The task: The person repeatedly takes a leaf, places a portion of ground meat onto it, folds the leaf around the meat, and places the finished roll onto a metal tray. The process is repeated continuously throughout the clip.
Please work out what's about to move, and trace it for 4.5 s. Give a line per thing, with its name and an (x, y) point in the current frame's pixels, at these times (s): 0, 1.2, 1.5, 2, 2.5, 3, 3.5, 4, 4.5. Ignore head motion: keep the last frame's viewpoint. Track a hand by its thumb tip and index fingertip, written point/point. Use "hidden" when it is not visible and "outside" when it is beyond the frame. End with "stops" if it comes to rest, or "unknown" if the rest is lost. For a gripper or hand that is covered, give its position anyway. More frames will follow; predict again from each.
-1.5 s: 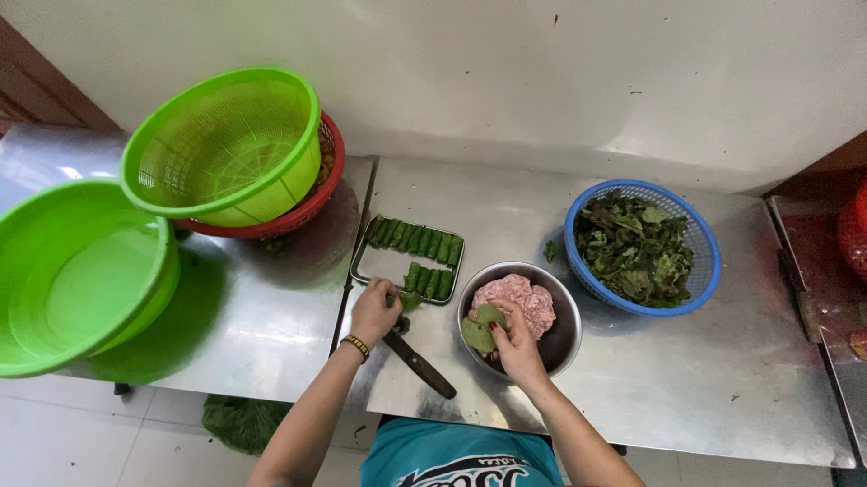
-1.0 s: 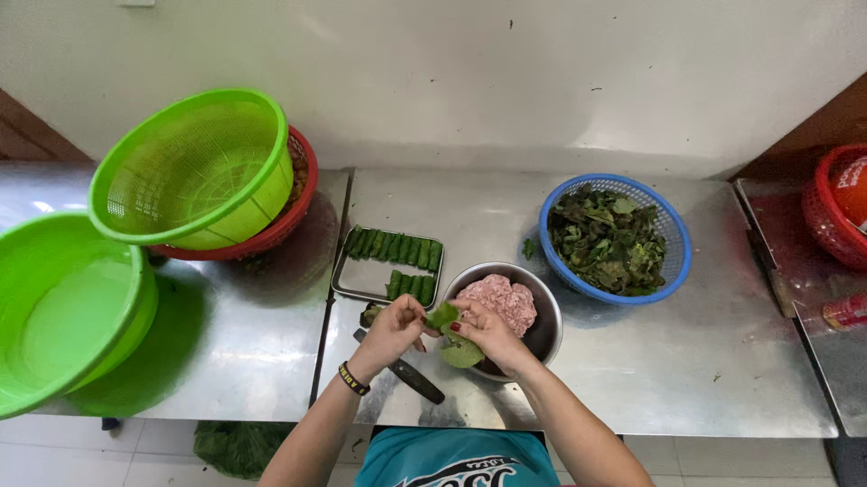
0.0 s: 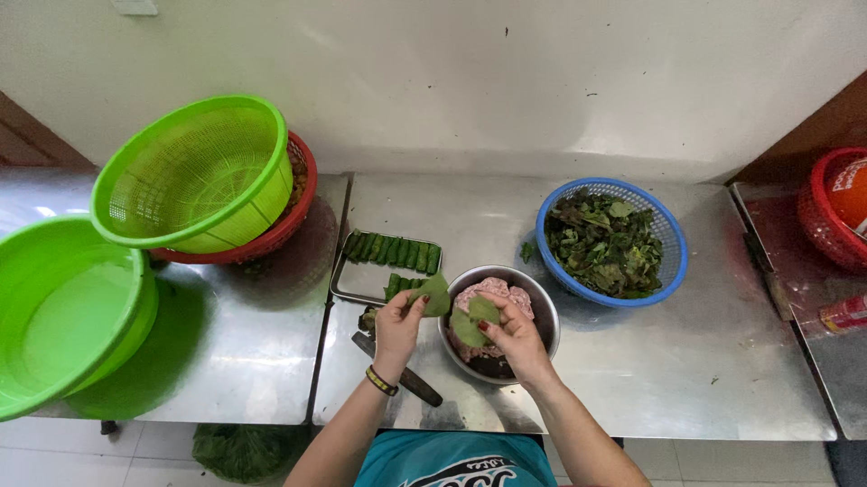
green leaf wrapper: (473, 322) (457, 307) (456, 309) (456, 315) (461, 318) (458, 320) (458, 333) (426, 325) (434, 327)
small green leaf: (432, 295) (445, 297) (444, 299) (443, 306) (448, 311) (451, 308) (453, 320) hidden hidden
left hand: (424, 299)/(427, 292) (439, 306)/(446, 302) (443, 310)/(450, 306) (450, 315)/(454, 308) (453, 320)/(452, 315) (455, 316)/(456, 316) (455, 321)/(458, 320) (420, 320)/(420, 313) (427, 322)/(430, 316)
right hand: (481, 324)/(478, 293) (468, 311)/(479, 280) (468, 310)/(470, 294) (467, 314)/(465, 312) (472, 309)/(470, 307) (463, 324)/(468, 315) (472, 335)/(473, 319) (513, 323)/(515, 313) (507, 315)/(512, 299)

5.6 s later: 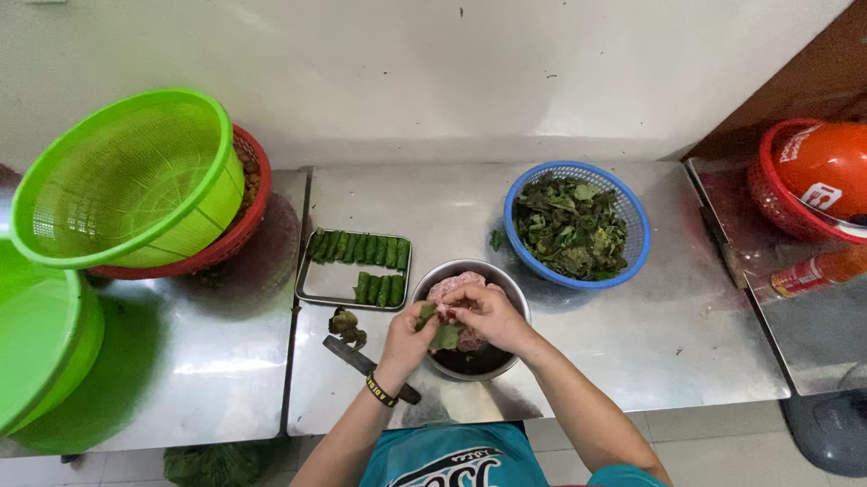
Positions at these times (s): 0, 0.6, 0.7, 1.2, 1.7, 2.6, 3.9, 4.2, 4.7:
green leaf wrapper: (442, 333) (441, 332) (441, 332) (440, 330) (444, 315) (425, 310) (424, 313) (437, 328) (445, 334)
portion of ground meat: (444, 311) (441, 308) (442, 308) (440, 307) (441, 299) (423, 294) (422, 304) (439, 317) (440, 315)
left hand: (439, 318)/(442, 308) (439, 321)/(445, 300) (439, 320)/(445, 300) (435, 318)/(444, 299) (431, 305)/(442, 288) (417, 301)/(424, 286) (422, 316)/(423, 289) (438, 329)/(443, 303) (443, 325)/(448, 306)
right hand: (451, 310)/(444, 307) (450, 318)/(450, 312) (450, 321)/(451, 313) (444, 319)/(446, 306) (458, 312)/(459, 289) (475, 314)/(472, 306) (470, 328)/(471, 321) (469, 319)/(464, 318) (464, 319)/(460, 312)

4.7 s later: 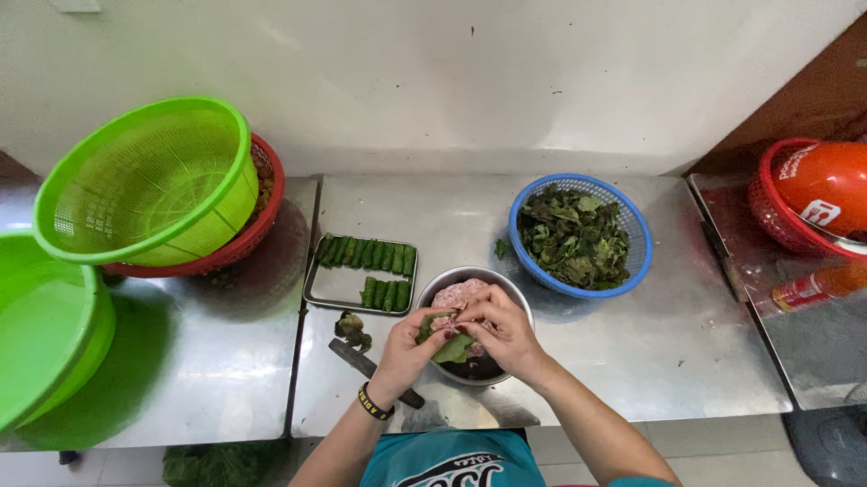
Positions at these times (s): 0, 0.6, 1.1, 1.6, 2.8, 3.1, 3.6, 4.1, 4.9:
green leaf wrapper: (448, 342) (442, 343) (435, 333) (432, 354) (427, 343) (419, 339) (360, 296) (361, 294) hidden
left hand: (447, 333)/(452, 315) (436, 332)/(446, 315) (441, 336)/(443, 321) (442, 354)/(438, 353) (422, 351)/(431, 348) (413, 346)/(422, 342) (361, 289)/(358, 282) (354, 294)/(364, 271) (381, 304)/(357, 270)
right hand: (468, 327)/(464, 320) (475, 351)/(449, 331) (459, 339)/(452, 326) (457, 356)/(455, 353) (431, 379)/(427, 368) (424, 380)/(417, 359) (436, 369)/(429, 353) (436, 366)/(428, 354) (477, 336)/(471, 321)

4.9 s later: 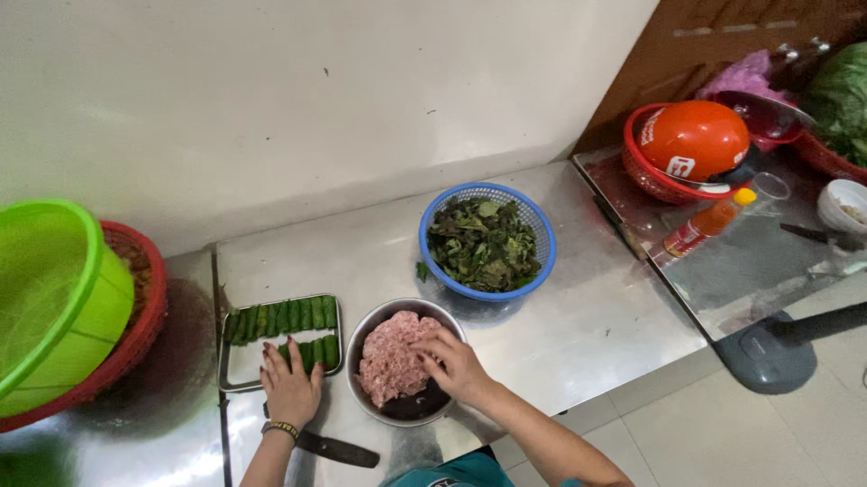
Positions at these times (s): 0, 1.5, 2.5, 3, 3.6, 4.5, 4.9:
light green leaf: hidden (506, 260) (422, 304) (410, 320) (417, 333) (396, 328) (374, 326)
left hand: (323, 357)/(288, 328) (377, 333)/(377, 311) (413, 316)/(421, 318) (397, 326)/(393, 319) (392, 322)/(389, 314) (383, 332)/(385, 317) (362, 325)/(365, 315)
right hand: (426, 360)/(416, 347) (498, 258)/(500, 252) (447, 321)/(448, 321) (427, 336)/(421, 329) (438, 326)/(438, 332) (458, 299)/(454, 295) (521, 249)/(527, 240)

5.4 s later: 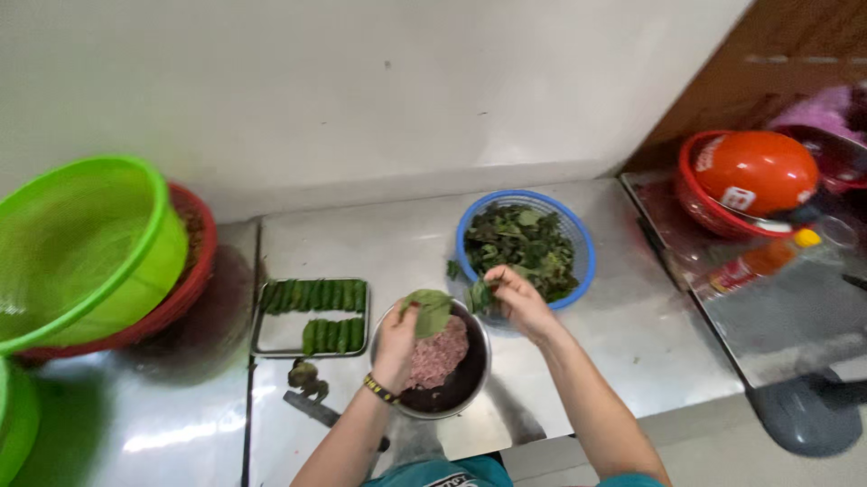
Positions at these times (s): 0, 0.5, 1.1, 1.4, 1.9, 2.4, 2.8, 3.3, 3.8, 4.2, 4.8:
light green leaf: (428, 313) (415, 321) (398, 342) (407, 359) (398, 380) (416, 393) (408, 375) (402, 371) (400, 372) (401, 368) (395, 356)
dark green leaf: (482, 295) (436, 320) (433, 334) (425, 349) (438, 361) (420, 353) (409, 343) (406, 336) (401, 325) (403, 311) (396, 309)
left hand: (414, 305)/(422, 298) (422, 314)/(427, 308) (386, 335)/(396, 322) (425, 362)/(409, 341) (396, 350)/(398, 354) (409, 353)/(419, 360) (395, 341)/(403, 339) (391, 333)/(387, 342) (387, 332)/(384, 341) (390, 334)/(391, 330) (388, 317)/(391, 314)
right hand: (492, 287)/(486, 278) (449, 312)/(445, 298) (446, 313)/(440, 297) (430, 330)/(415, 316) (433, 327)/(422, 312) (415, 396)/(408, 383) (419, 337)/(418, 334) (428, 317)/(420, 319) (409, 328)/(409, 300) (412, 318)/(419, 285) (421, 324)/(428, 294)

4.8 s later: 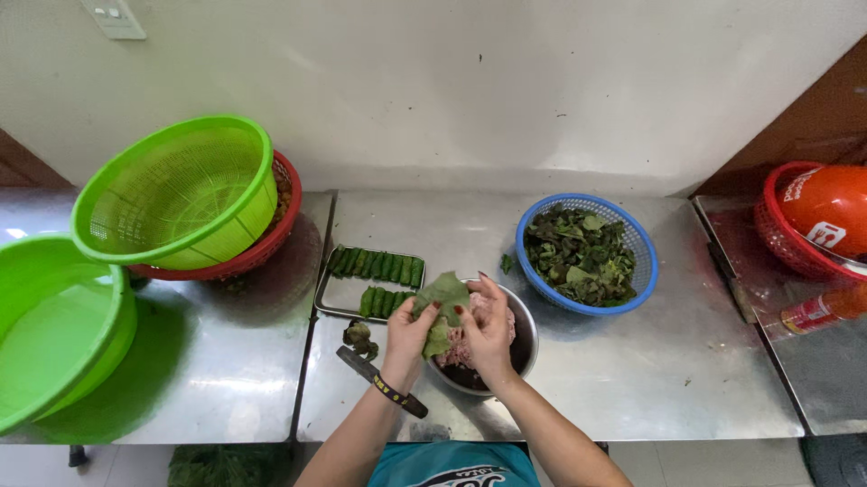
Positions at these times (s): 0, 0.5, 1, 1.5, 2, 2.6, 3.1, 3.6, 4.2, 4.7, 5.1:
light green leaf: (436, 340) (442, 332) (447, 309) (446, 305) (449, 317) (451, 315) (444, 330) (443, 339) (425, 351) (423, 346) (433, 345)
dark green leaf: (444, 295) (422, 285) (429, 300) (428, 297) (436, 305) (436, 305) hidden hidden hidden hidden hidden
left hand: (435, 301)/(438, 299) (416, 297)/(422, 290) (430, 310)/(444, 302) (418, 305)/(444, 301) (438, 314)/(447, 305) (444, 308)/(446, 300) (429, 304)/(435, 307) (439, 313)/(437, 313) (431, 343)/(433, 336) (427, 343)/(429, 333) (438, 341)/(439, 331)
right hand: (466, 313)/(477, 285) (456, 333)/(460, 334) (460, 303)/(461, 298) (460, 306)/(463, 302) (461, 310)/(452, 299) (463, 308)/(457, 304) (471, 332)/(452, 319) (455, 328)/(452, 324) (441, 362)/(444, 367) (509, 350)/(507, 327) (504, 346)/(504, 331)

